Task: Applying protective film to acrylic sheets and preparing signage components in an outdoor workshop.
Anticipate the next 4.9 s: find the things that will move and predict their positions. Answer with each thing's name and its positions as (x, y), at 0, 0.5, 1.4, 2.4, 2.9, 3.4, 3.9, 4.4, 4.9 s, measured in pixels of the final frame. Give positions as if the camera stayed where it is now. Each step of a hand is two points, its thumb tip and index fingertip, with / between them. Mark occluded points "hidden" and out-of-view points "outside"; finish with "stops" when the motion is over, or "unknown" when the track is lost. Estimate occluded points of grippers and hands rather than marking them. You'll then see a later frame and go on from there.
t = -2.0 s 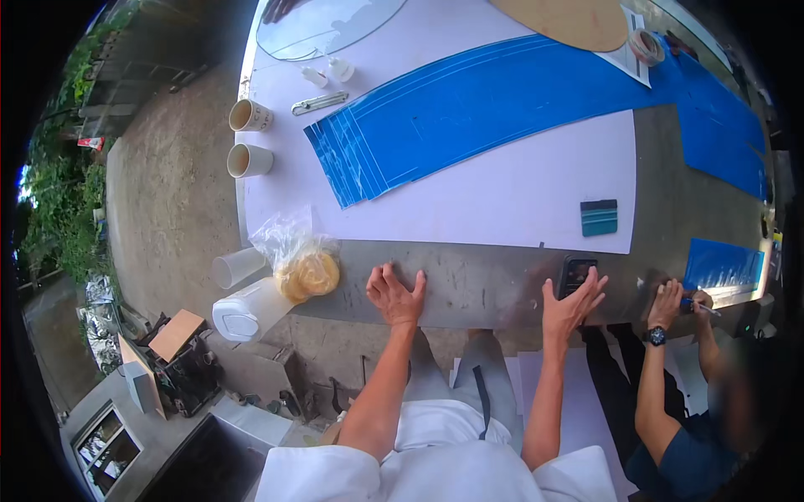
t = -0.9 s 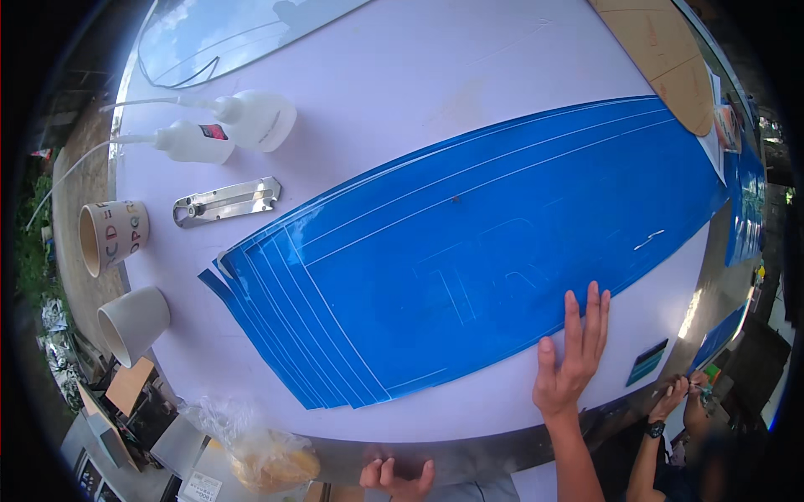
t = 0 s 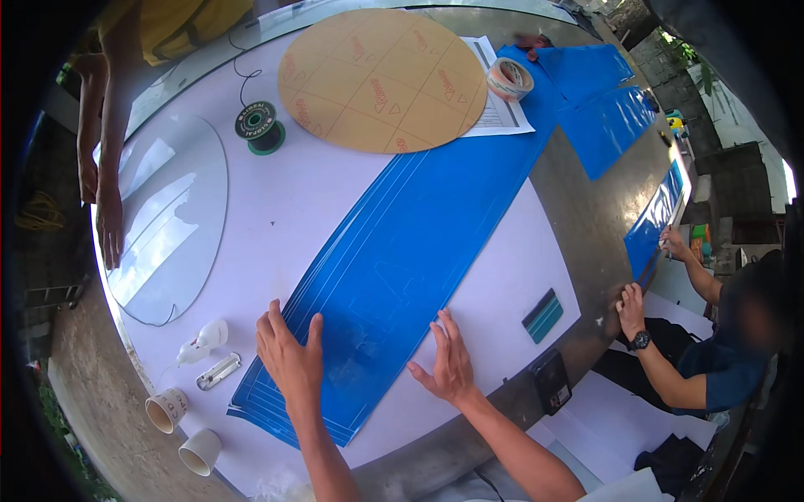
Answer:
stack of long blue vinyl sheets: (433, 220) (447, 205) (494, 224) (552, 265) (606, 230) (605, 135) (546, 136) (562, 162) (573, 181)
left hand: (316, 318)/(276, 303) (322, 344)/(304, 314) (360, 446)/(335, 371) (452, 478)/(437, 431) (539, 425)/(524, 379) (598, 327)/(561, 276) (573, 233)/(545, 199) (586, 237)/(561, 217) (574, 241)/(561, 239)
right hand: (406, 362)/(434, 323) (403, 369)/(435, 325) (484, 331)/(465, 317) (592, 185)/(591, 190) (639, 124)/(639, 121) (614, 40)/(606, 38) (570, 129)/(578, 126) (590, 211)/(601, 197) (593, 221)/(596, 212)

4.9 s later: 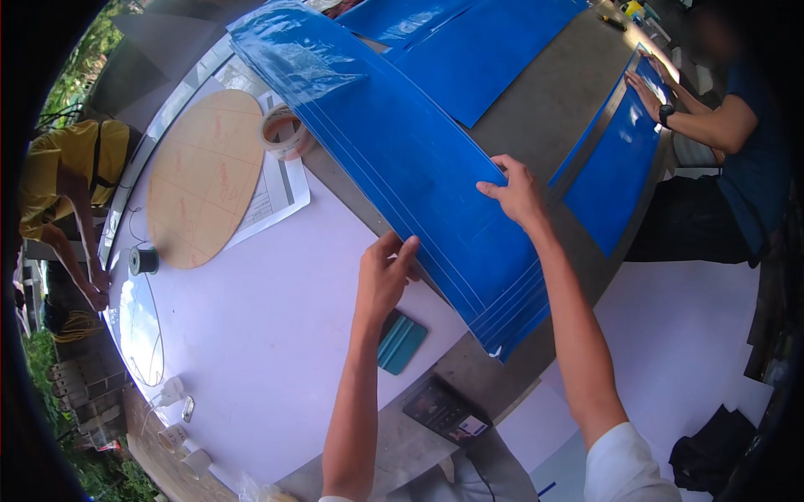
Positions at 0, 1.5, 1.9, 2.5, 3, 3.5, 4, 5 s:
stack of long blue vinyl sheets: (396, 157) (279, 158) stops
roll of clear tape: (286, 132) (242, 359) stops
left hand: (415, 237)/(412, 236) (261, 376)/(249, 371) (223, 256)/(198, 235) (230, 245)/(204, 221) (210, 381)/(194, 375) (329, 439)/(301, 437) (328, 433)/(300, 432) outside
right hand: (479, 184)/(489, 167) (284, 329)/(287, 302) (283, 329)/(290, 305) (281, 325)/(289, 301) (288, 323)/(292, 297) (295, 306)/(299, 286) outside outside

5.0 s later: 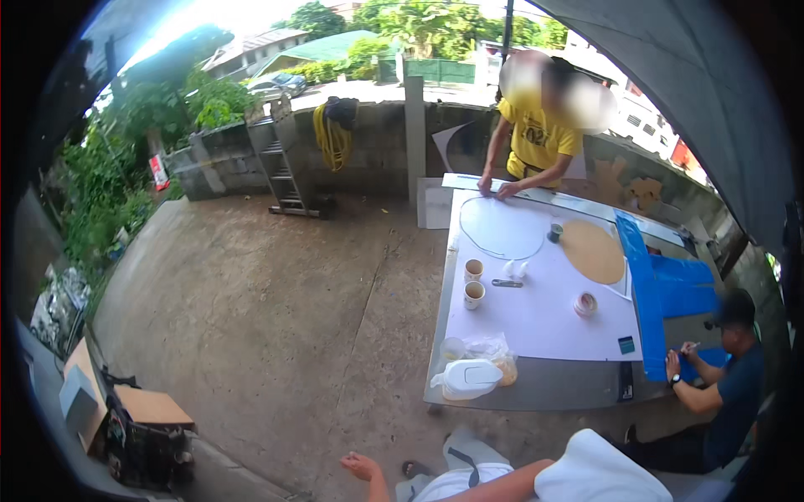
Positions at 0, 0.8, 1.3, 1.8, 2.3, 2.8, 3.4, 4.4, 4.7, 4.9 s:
plastic pitcher with white lid: (467, 378) (467, 378) (467, 378) (467, 378) (467, 378) (465, 406) (454, 401) (451, 372) (456, 364) (457, 360)
right hand: outside (251, 468)/(252, 457) (252, 354)/(276, 342) (234, 292)/(243, 299) (342, 273)/(344, 287) (474, 408)/(457, 432) (457, 412)/(453, 428) (459, 372)/(467, 396) (467, 362)/(477, 385) (466, 356)/(478, 378)

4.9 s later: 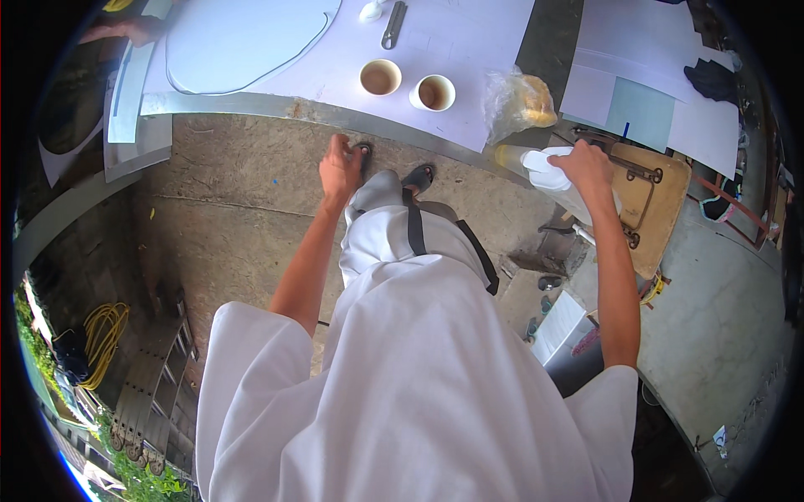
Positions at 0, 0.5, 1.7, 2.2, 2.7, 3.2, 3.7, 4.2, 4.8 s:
plastic pitcher with white lid: (559, 176) (572, 179) (752, 297) (746, 372) (745, 389) (744, 392) (736, 394) (733, 390) (725, 383)
translucent plastic cup: (509, 158) (518, 162) (681, 230) (696, 289) (693, 328) (695, 333) (688, 336) (688, 334) (686, 328)
left hand: (361, 150)/(351, 140) (511, 179)/(525, 143) (660, 246)/(686, 214) (672, 294)/(698, 267) (668, 325)/(699, 298) (668, 332)/(700, 303) (662, 334)/(694, 310) (664, 331)/(693, 308) (663, 325)/(690, 301)
right hand: (554, 161)/(577, 155) (551, 166)/(569, 158) (711, 297)/(733, 275) (707, 369)/(730, 355) (693, 402)/(719, 385) (689, 409)/(715, 395) (684, 411)/(709, 398) (681, 410)/(706, 395) (680, 399)/(703, 387)

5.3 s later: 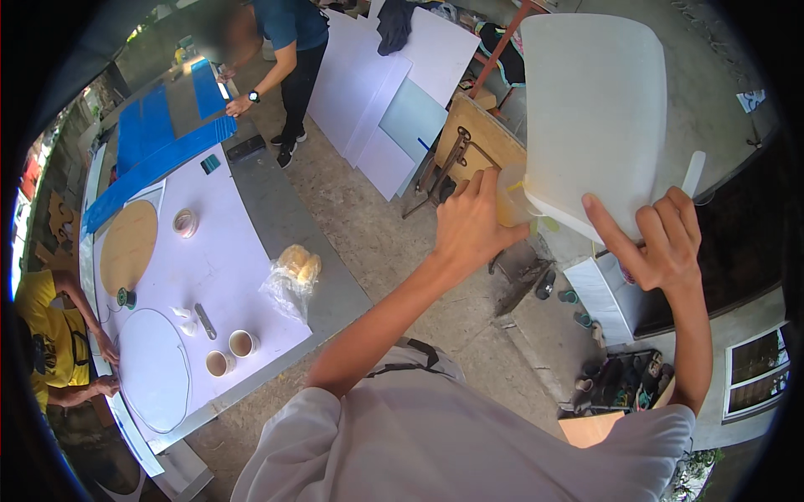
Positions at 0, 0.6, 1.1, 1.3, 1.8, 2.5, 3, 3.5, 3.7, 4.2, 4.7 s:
plastic pitcher with white lid: (593, 125) (517, 115) (418, 229) (381, 257) (340, 281) stops
translucent plastic cup: (515, 198) (451, 211) (383, 283) (345, 313) (248, 424) (221, 477) (210, 485) outside outside hidden hidden
plain white paper cup: (241, 343) (241, 343) (241, 343) (241, 343) (241, 343) (251, 342) (212, 365) (220, 357) (224, 351) hidden hidden
left hand: (519, 226)/(495, 175) (462, 233)/(434, 187) (394, 301)/(363, 267) (364, 328)/(328, 300) (272, 412)/(220, 410) (236, 467)/(198, 471) (220, 474)/(188, 479) (180, 491)/(146, 493) unknown
right hand: (617, 224)/(587, 195) (547, 199)/(532, 153) (440, 211)/(423, 191) (404, 232)/(397, 228) (354, 270)/(362, 266) (263, 352)/(242, 328) (228, 366)/(204, 347) (231, 371)/(220, 328) (234, 367)/(228, 340) (277, 359)/(276, 336) (333, 355)/(342, 323)

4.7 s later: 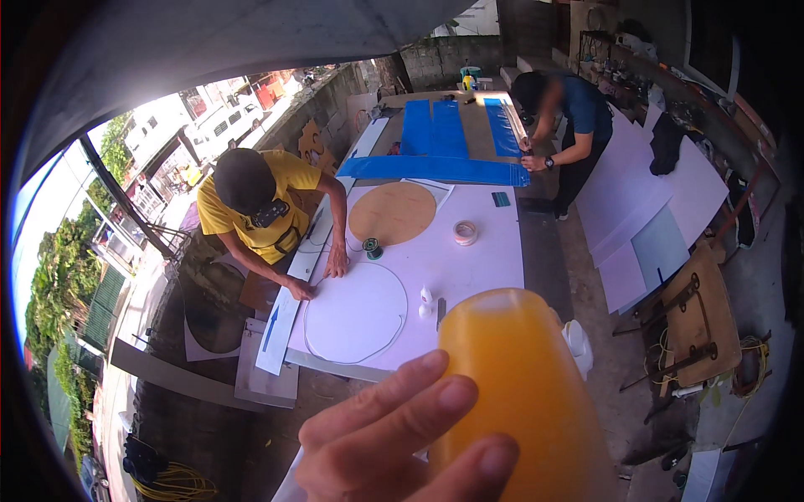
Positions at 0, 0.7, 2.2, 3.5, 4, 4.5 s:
translucent plastic cup: (521, 395) (649, 414) (784, 307) hidden hidden (785, 208)
left hand: (501, 483)/outside (619, 495)/outside unknown
right hand: (533, 405)/(553, 387) (541, 410)/(564, 393) (580, 383)/(595, 356) unknown

